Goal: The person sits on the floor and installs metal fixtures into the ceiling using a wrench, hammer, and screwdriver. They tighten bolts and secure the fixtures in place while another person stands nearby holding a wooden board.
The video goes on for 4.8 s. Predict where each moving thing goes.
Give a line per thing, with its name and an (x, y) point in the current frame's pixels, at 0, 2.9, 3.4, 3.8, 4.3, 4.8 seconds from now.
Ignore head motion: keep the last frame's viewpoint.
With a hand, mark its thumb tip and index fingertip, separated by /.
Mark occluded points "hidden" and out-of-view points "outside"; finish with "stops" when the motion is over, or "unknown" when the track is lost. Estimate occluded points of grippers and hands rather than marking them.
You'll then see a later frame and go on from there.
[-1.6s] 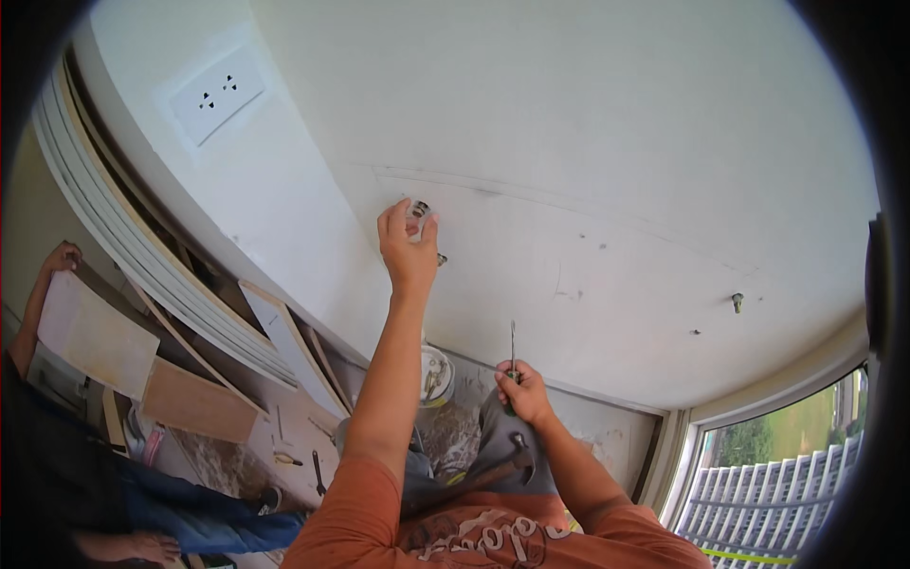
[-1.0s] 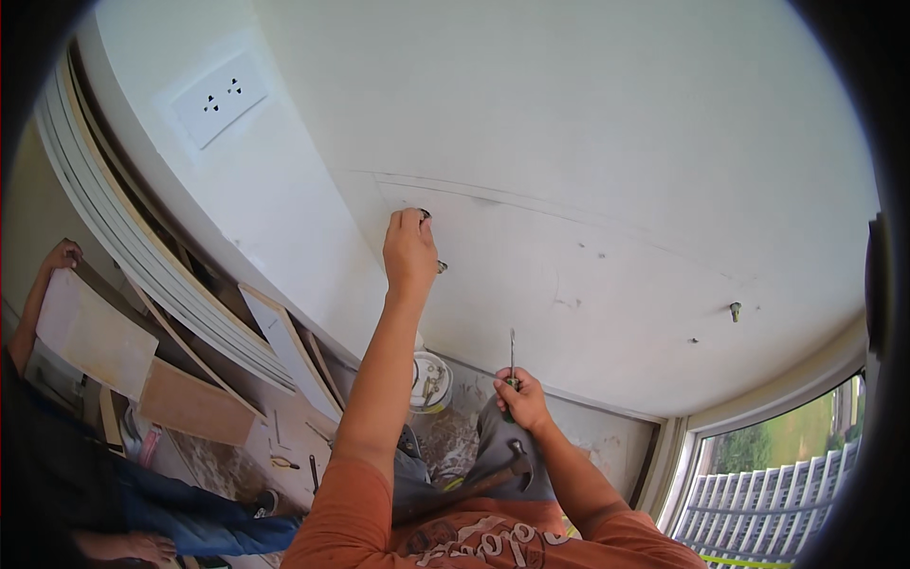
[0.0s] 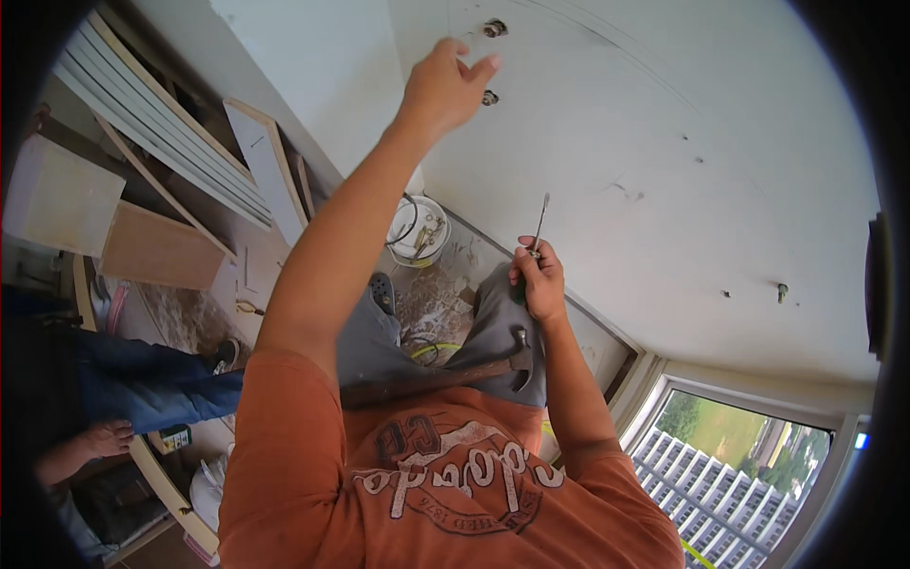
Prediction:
green-handled screwdriver: (535, 248) hidden hidden hidden (384, 233) (384, 233)
black adjustable wrench: hidden (289, 306) (369, 241) (535, 216) (513, 91) (451, 44)
left hand: (496, 62)/(466, 67) (294, 321)/(288, 316) (395, 256)/(393, 245) (370, 220)/(366, 211) (375, 264)/(368, 267) (370, 257)/(365, 262)
right hand: (521, 248)/(518, 244) (225, 48)/outside (395, 273)/(403, 238) (518, 170)/(508, 161) (521, 77)/(532, 101) (522, 60)/(538, 70)

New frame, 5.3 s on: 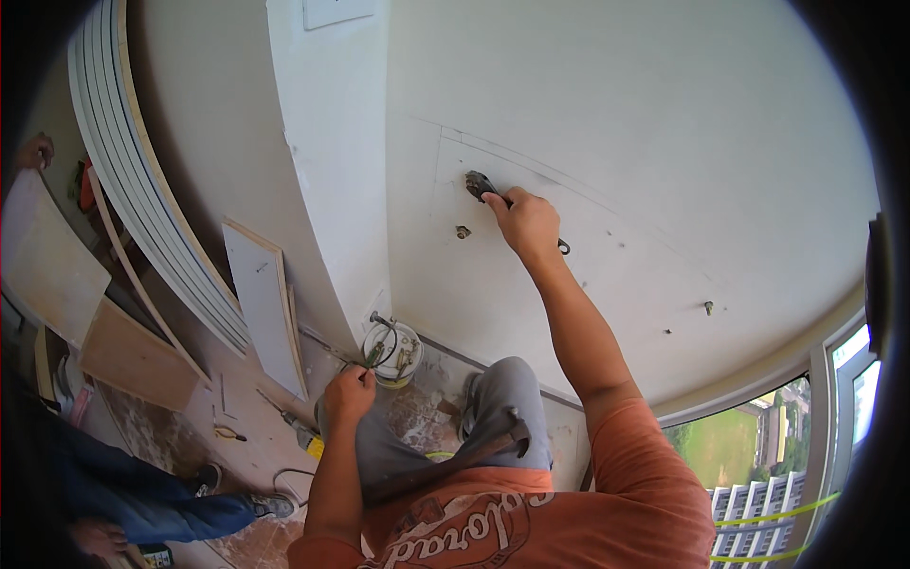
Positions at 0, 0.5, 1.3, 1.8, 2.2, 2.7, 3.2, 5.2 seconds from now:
black adjustable wrench: (513, 211) (510, 210) (430, 204) (428, 211) (408, 188) (467, 134) (518, 207) (527, 204)
left hand: (371, 372)/(365, 376) (370, 374)/(365, 377) (378, 354)/(372, 360) (389, 215)/(396, 219) (383, 179)/(381, 184) (473, 120)/(449, 112) (548, 235)/(546, 219) (551, 218)/(557, 206)
right hand: (489, 197)/(509, 211) (480, 197)/(508, 212) (428, 201)/(416, 205) (435, 202)/(425, 214) (444, 189)/(428, 199) (471, 196)/(455, 202) (562, 221)/(555, 213) (553, 220)/(557, 205)

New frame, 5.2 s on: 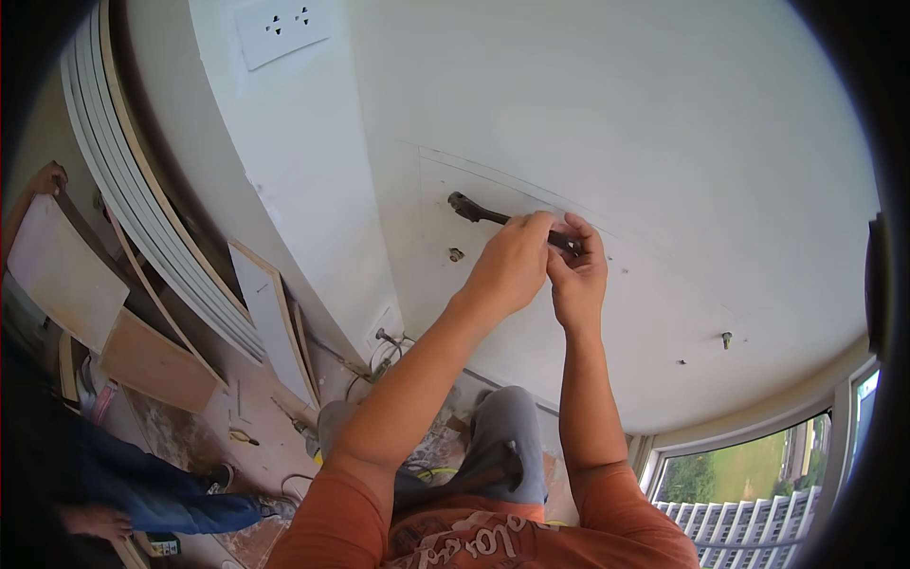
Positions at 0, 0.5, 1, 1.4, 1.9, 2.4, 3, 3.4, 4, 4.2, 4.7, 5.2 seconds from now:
black adjustable wrench: (512, 225) (457, 252) (399, 222) (434, 288) (501, 235) (505, 212) (470, 255) (418, 318) (508, 224) (502, 223) (423, 240) (493, 264)
left hand: (538, 240)/(546, 225) (471, 226)/(446, 214) (435, 225)/(426, 191) (440, 267)/(431, 254) (460, 218)/(450, 209) (460, 213)/(453, 202) (472, 212)/(445, 203) (426, 286)/(405, 266) (484, 209)/(455, 205) (478, 210)/(452, 205) (448, 232)/(438, 197) (478, 244)/(456, 225)
right hand: (541, 242)/(547, 224) (449, 290)/(451, 285) (353, 243)/(350, 242) (415, 311)/(411, 311) (523, 249)/(526, 243) (529, 219)/(539, 226) (471, 281)/(477, 271) (432, 335)/(426, 332) (531, 235)/(531, 229) (524, 236)/(524, 231) (405, 263)/(407, 252) (501, 284)/(500, 272)

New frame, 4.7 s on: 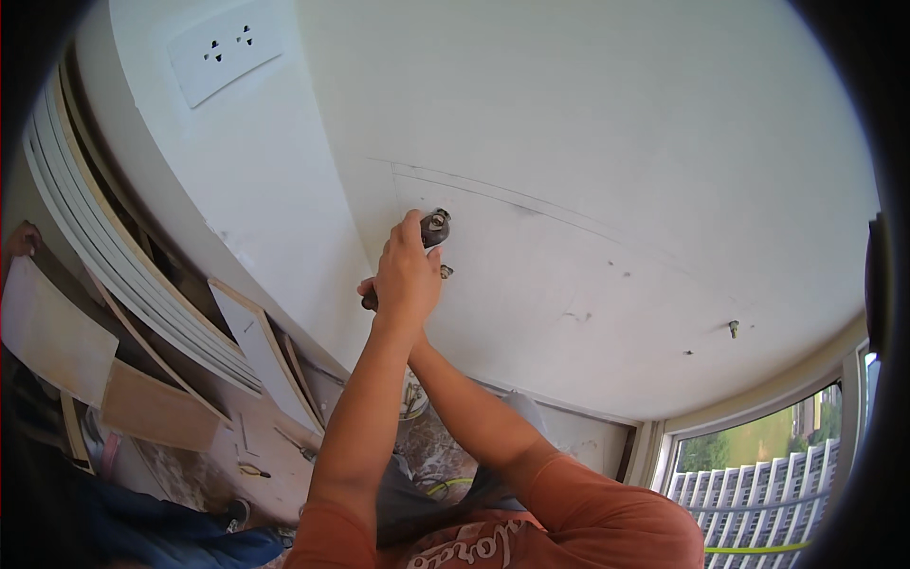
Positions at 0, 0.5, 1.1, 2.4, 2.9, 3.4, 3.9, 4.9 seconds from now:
green-handled screwdriver: hidden hidden hidden hidden hidden (382, 390) (381, 390) (448, 384)
black adjustable wrench: (405, 262) (478, 280) (482, 239) (411, 312) (375, 399) (398, 384) (397, 400) (397, 400)
left hand: (431, 251)/(416, 216) (464, 260)/(439, 241) (459, 230)/(431, 220) (423, 297)/(405, 273) (383, 392)/(383, 388) (411, 406)/(402, 394) (378, 396)/(377, 394) (461, 481)/(457, 465)
right hand: (390, 287)/(391, 275) (492, 299)/(491, 285) (518, 247)/(513, 239) (396, 333)/(398, 325) (429, 385)/(434, 383) (451, 381)/(454, 384) (447, 378)/(450, 383) (443, 378)/(440, 378)

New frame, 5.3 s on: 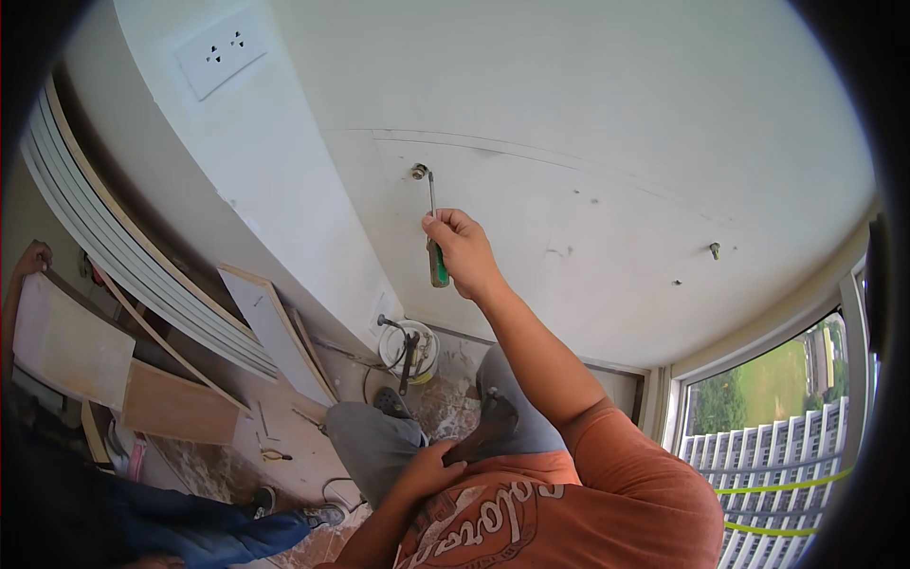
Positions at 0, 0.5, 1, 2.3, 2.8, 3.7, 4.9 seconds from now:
green-handled screwdriver: (434, 232) (433, 223) (429, 212) (411, 209) (407, 208) (421, 218) (401, 196)
claw hammer: (472, 441) (360, 387) (410, 392) (401, 380) (377, 339) (390, 381) (349, 354)
left hand: (464, 462)/(457, 446) (375, 415)/(399, 395) (419, 424)/(429, 417) (409, 414)/(421, 403) (394, 366)/(408, 354) (406, 407)/(423, 397) (368, 388)/(385, 367)
right hand: (424, 222)/(423, 226) (419, 210)/(422, 214) (417, 193)/(426, 204) (399, 186)/(405, 194) (398, 188)/(404, 194) (411, 196)/(409, 202) (395, 175)/(397, 187)

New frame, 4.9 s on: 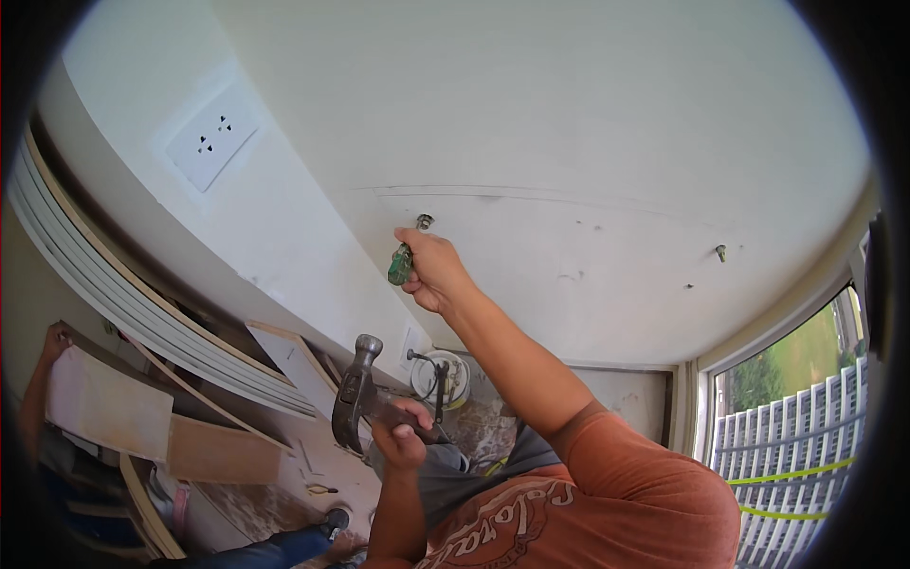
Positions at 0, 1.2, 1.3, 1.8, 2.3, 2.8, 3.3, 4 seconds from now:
green-handled screwdriver: (409, 249) (385, 301) (416, 302) (431, 277) (425, 277) (407, 276) (392, 247) (427, 281)
claw hammer: (381, 408) (383, 454) (383, 453) (395, 445) (420, 438) (415, 441) (413, 439) (411, 453)
left hand: (402, 435)/(416, 409) (406, 467)/(420, 444) (401, 471)/(417, 452) (410, 462)/(422, 454) (435, 452)/(443, 453) (432, 456)/(439, 456) (425, 454)/(434, 453) (425, 467)/(433, 464)
right hand: (400, 230)/(405, 241) (382, 284)/(384, 297) (405, 293)/(406, 305) (421, 269)/(421, 283) (420, 279)/(419, 276) (404, 273)/(401, 276) (391, 240)/(377, 268) (424, 284)/(418, 284)

